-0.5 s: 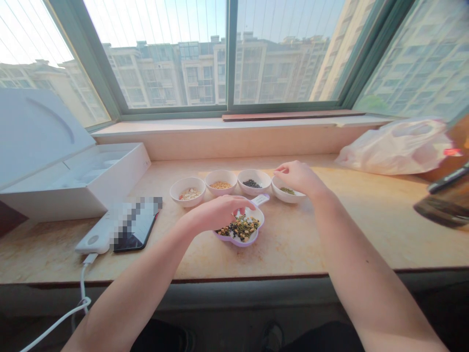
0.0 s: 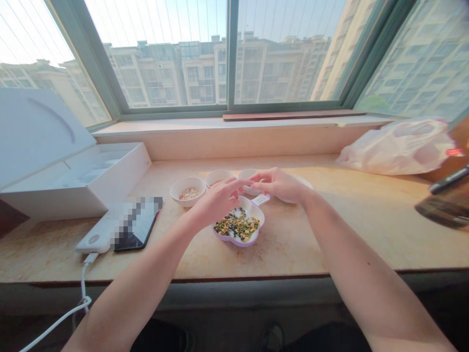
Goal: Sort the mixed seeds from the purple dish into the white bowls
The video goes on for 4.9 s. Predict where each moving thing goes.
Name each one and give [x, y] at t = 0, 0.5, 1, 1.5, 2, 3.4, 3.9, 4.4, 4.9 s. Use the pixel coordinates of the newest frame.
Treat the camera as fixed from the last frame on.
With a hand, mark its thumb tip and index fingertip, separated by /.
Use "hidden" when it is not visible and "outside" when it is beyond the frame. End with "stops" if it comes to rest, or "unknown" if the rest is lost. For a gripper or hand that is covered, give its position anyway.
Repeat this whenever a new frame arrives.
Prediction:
pinch of green seeds: [240, 191] [244, 195] [266, 175] [291, 180] hidden hidden hidden hidden hidden
pinch of green seeds: hidden hidden hidden hidden [243, 218] [237, 187] [244, 184] [277, 178] [284, 180]
left hand: [236, 200]/[252, 187] [242, 198]/[254, 191] [247, 235]/[250, 219] [241, 223]/[247, 229] [235, 219]/[249, 225] [235, 188]/[250, 178] [234, 201]/[240, 195] [237, 233]/[239, 226] unknown
right hand: [250, 186]/[246, 187] [234, 198]/[242, 205] [265, 176]/[266, 178] [291, 182]/[288, 182] [289, 187]/[285, 186] [236, 191]/[240, 201] [240, 185]/[244, 186] [279, 181]/[275, 182] [285, 186]/[282, 184]

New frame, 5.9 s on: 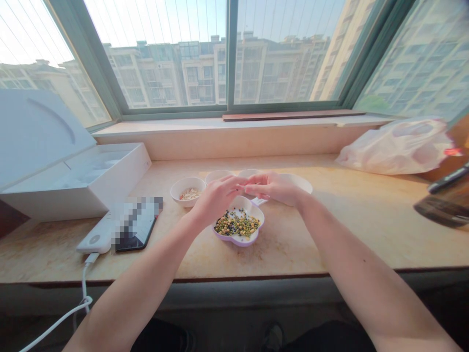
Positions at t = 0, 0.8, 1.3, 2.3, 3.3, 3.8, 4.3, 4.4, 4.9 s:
pinch of black seeds: [242, 189] [253, 178] [254, 180] hidden hidden hidden hidden hidden hidden
left hand: [239, 192]/[249, 186] [226, 204]/[237, 207] [225, 213]/[235, 218] [229, 212]/[243, 215] [237, 192]/[247, 184] [236, 203]/[243, 198] [244, 227]/[247, 226] [243, 223]/[246, 228] [242, 220]/[244, 226]
right hand: [245, 190]/[244, 191] [254, 179]/[251, 180] [255, 182]/[252, 181] [252, 182]/[249, 181] [238, 192]/[241, 203] [247, 183]/[246, 185] [251, 182]/[250, 180] [251, 183]/[249, 180] [247, 185]/[244, 185]

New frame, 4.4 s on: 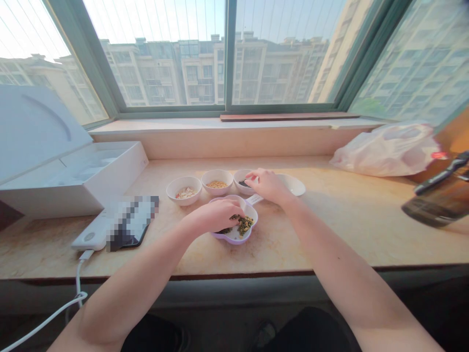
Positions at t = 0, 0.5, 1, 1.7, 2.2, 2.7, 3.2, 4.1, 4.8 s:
left hand: [238, 222]/[241, 227] [237, 218]/[239, 225] [233, 208]/[232, 212] [213, 185]/[216, 190] [216, 184]/[216, 190] [217, 183]/[218, 191] [219, 183]/[219, 188] [233, 191]/[238, 193] [226, 186]/[230, 183]
right hand: [247, 182]/[245, 180] [243, 184]/[240, 185] [248, 182]/[244, 182] [227, 223]/[221, 218] [215, 232]/[214, 220] [218, 223]/[217, 227] [222, 216]/[220, 221] [229, 192]/[229, 195] [231, 190]/[232, 194]

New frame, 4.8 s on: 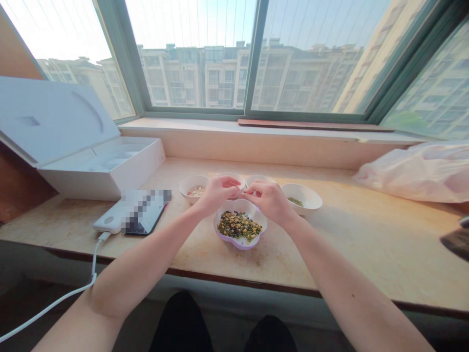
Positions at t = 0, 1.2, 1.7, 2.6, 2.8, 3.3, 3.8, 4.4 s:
pinch of green seeds: hidden hidden [241, 218] [240, 192] [241, 191] [246, 194] [288, 184] [290, 185]
left hand: [237, 190]/[242, 187] [238, 238]/[243, 229] [238, 220]/[247, 226] [237, 196]/[248, 194] [239, 192]/[247, 188] [244, 195]/[248, 195] [248, 242]/[254, 224] [242, 225]/[248, 230]
right hand: [241, 194]/[242, 198] [264, 181]/[263, 175] [255, 186]/[254, 181] [258, 187]/[250, 185] [243, 194]/[238, 198] [241, 195]/[243, 202] [290, 189]/[287, 191] [288, 191]/[286, 193]

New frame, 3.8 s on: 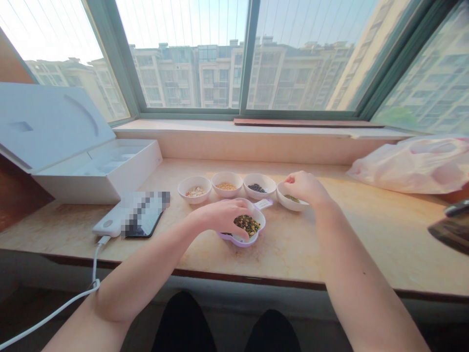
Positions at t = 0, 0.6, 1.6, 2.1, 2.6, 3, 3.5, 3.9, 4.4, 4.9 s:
pinch of green seeds: hidden [243, 220] [241, 190] [244, 193] [247, 189] [251, 183] [286, 179] [286, 190] hidden hidden
left hand: [247, 240]/[253, 222] [241, 223]/[246, 229] [244, 195]/[241, 198] [246, 195]/[240, 199] [230, 221]/[236, 223] [226, 219]/[237, 226] [228, 213]/[250, 215] [232, 210]/[254, 213] [234, 208]/[255, 208] [242, 193]/[252, 189]
right hand: [287, 187]/[284, 188] [284, 189]/[283, 190] [248, 194]/[243, 197] [242, 195]/[246, 202] [244, 191]/[247, 193] [250, 185]/[250, 186] [284, 183]/[283, 185] [288, 195]/[284, 195] [275, 178]/[271, 179] [238, 197]/[244, 206]

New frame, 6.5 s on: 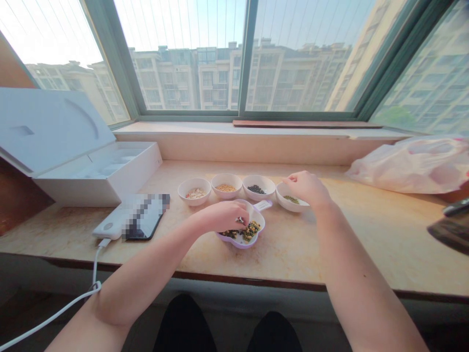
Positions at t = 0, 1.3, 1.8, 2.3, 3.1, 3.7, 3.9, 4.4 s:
pinch of green seeds: [241, 220] [242, 194] [248, 184] [247, 187] [271, 178] [283, 187] hidden hidden
left hand: [243, 226]/[244, 232] [242, 194]/[243, 198] [240, 206]/[245, 206] [249, 241]/[254, 226] [247, 226]/[249, 231] [234, 190]/[235, 194] [226, 184]/[226, 192] [226, 185]/[224, 190]
right hand: [285, 182]/[284, 186] [241, 195]/[245, 204] [246, 188]/[247, 187] [244, 188]/[246, 189] [270, 178]/[270, 182] [286, 191]/[281, 193] [259, 187]/[255, 190] [226, 236]/[221, 224]

